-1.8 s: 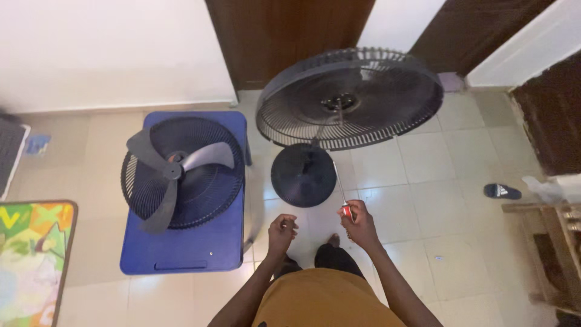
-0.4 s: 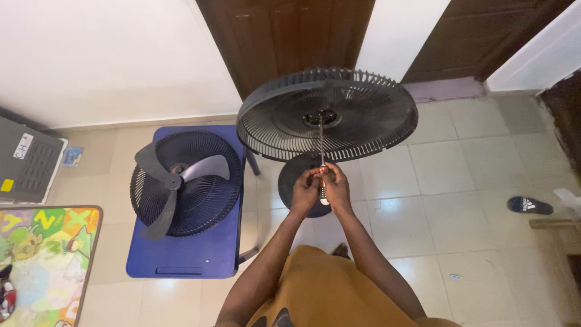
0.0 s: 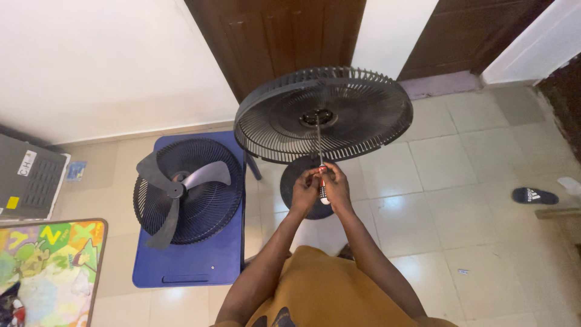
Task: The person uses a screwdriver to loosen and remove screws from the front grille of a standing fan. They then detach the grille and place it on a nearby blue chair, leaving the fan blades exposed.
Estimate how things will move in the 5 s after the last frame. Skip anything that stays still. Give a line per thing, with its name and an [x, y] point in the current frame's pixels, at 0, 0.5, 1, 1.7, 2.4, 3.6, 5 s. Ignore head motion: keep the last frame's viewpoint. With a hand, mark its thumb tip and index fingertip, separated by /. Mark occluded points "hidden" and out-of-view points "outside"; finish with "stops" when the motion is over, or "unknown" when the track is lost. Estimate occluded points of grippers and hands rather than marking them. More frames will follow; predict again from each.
left hand: [317, 176]/[320, 171] [316, 179]/[320, 173] [314, 182]/[308, 180] [312, 183]/[309, 179] [317, 169]/[319, 175] [317, 167]/[321, 172] [319, 171]/[311, 173]
right hand: [322, 171]/[322, 165] [320, 176]/[323, 166] [314, 172]/[321, 163] [318, 177]/[311, 182] [330, 183]/[321, 185] [327, 180]/[310, 186] [315, 191]/[314, 186]

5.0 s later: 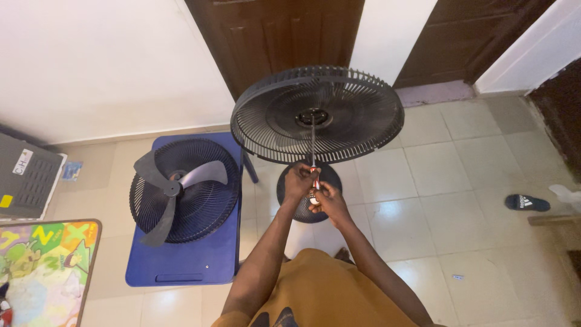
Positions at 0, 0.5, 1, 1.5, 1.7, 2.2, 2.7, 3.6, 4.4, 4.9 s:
right hand: [314, 191]/[313, 186] [315, 191]/[314, 187] [315, 192]/[313, 188] [317, 193]/[315, 187] [317, 192]/[315, 187] [323, 189]/[315, 188] [323, 189]/[315, 187] [326, 189]/[314, 188] [325, 189]/[315, 189] [321, 182]/[313, 189]

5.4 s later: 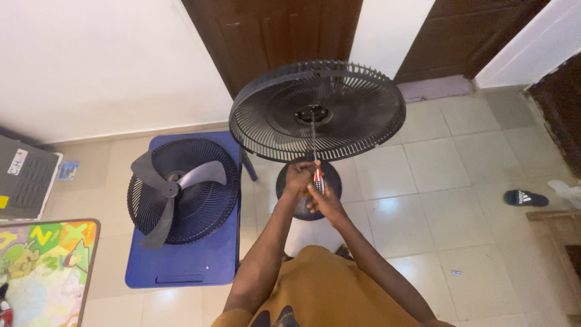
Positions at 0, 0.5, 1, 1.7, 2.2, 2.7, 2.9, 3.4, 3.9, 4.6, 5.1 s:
right hand: [308, 184]/[309, 184] [312, 189]/[324, 180] [314, 188]/[322, 183] [328, 181]/[319, 184] [332, 180]/[316, 185] [330, 178]/[314, 180] [320, 180]/[316, 180] [316, 184]/[318, 183] [315, 181]/[316, 181] [323, 177]/[313, 176] [320, 179]/[312, 180]

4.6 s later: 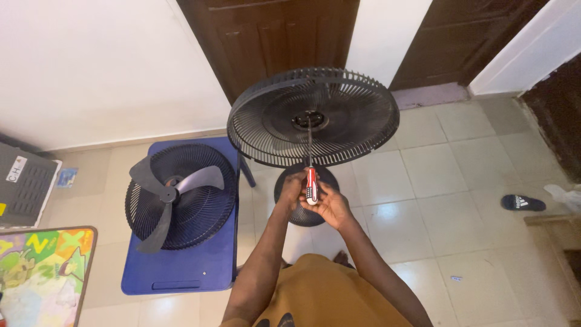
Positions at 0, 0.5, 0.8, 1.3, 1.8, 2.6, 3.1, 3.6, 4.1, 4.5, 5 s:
left hand: [307, 169]/[313, 175] [311, 168]/[317, 177] [312, 168]/[312, 179] [312, 172]/[317, 178] [314, 170]/[312, 180] [316, 172]/[314, 180] [315, 171]/[314, 177] [317, 171]/[315, 177] [311, 177]/[314, 182] [314, 181]/[317, 180] [316, 177]/[313, 176]
right hand: [323, 184]/[313, 183] [320, 186]/[312, 186] [325, 181]/[315, 180] [331, 184]/[321, 178] [325, 184]/[316, 183] [317, 187]/[317, 185] [319, 187]/[315, 184] [318, 187]/[315, 183] [315, 189]/[312, 183] [316, 195]/[317, 187] [317, 197]/[317, 188]

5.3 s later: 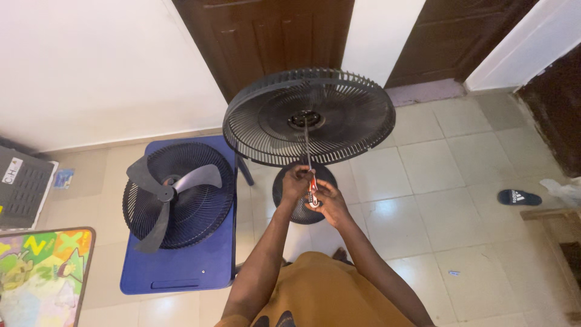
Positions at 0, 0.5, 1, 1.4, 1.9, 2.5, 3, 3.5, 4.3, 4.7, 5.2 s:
screwdriver with red and white handle: [310, 169] [311, 169] [311, 169] [310, 168] [313, 168] [318, 184] [316, 208] [237, 232] [193, 263] stops
small silver screw: hidden hidden hidden hidden hidden hidden [284, 177] [195, 221] [192, 274] [186, 269] [183, 269]
left hand: [313, 171]/[310, 170] [313, 171]/[309, 170] [313, 171]/[309, 169] [313, 170]/[309, 168] [315, 169]/[310, 168] [301, 146]/[313, 145] [280, 177]/[288, 172] [227, 241]/[228, 235] [190, 275]/[189, 276] [184, 272]/[182, 273] [182, 273]/[177, 272]
right hand: [313, 190]/[313, 182] [314, 189]/[314, 181] [313, 189]/[313, 181] [313, 188]/[313, 181] [317, 188]/[315, 180] [327, 206]/[324, 196] [327, 219]/[321, 214] [243, 241]/[240, 235] [196, 269]/[194, 260] [196, 267]/[192, 259] [195, 265]/[193, 257]

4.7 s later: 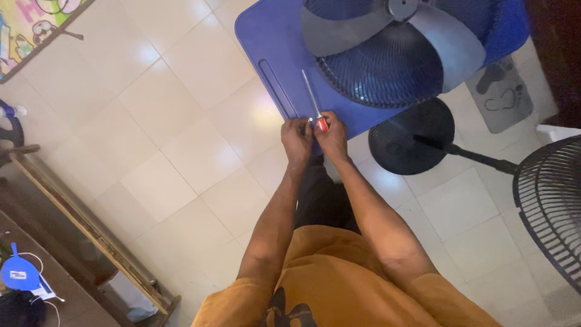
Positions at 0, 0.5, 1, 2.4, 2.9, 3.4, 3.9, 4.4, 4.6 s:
screwdriver with red and white handle: [320, 115] [321, 113] [367, 153] [510, 272] [513, 275] [512, 275] [515, 275] [503, 251] [507, 255]
small silver screw: [310, 119] [311, 119] [294, 129] stops
left hand: [308, 124]/[306, 122] [308, 124]/[306, 116] [334, 152]/[334, 148] [555, 225]/[549, 205] outside outside outside outside outside
right hand: [317, 126]/[322, 114] [318, 122]/[324, 111] [362, 167]/[369, 155] [497, 280]/[487, 267] [499, 281]/[492, 267] [501, 282]/[490, 267] [503, 282]/[494, 265] [490, 255]/[485, 243] [499, 266]/[493, 244]

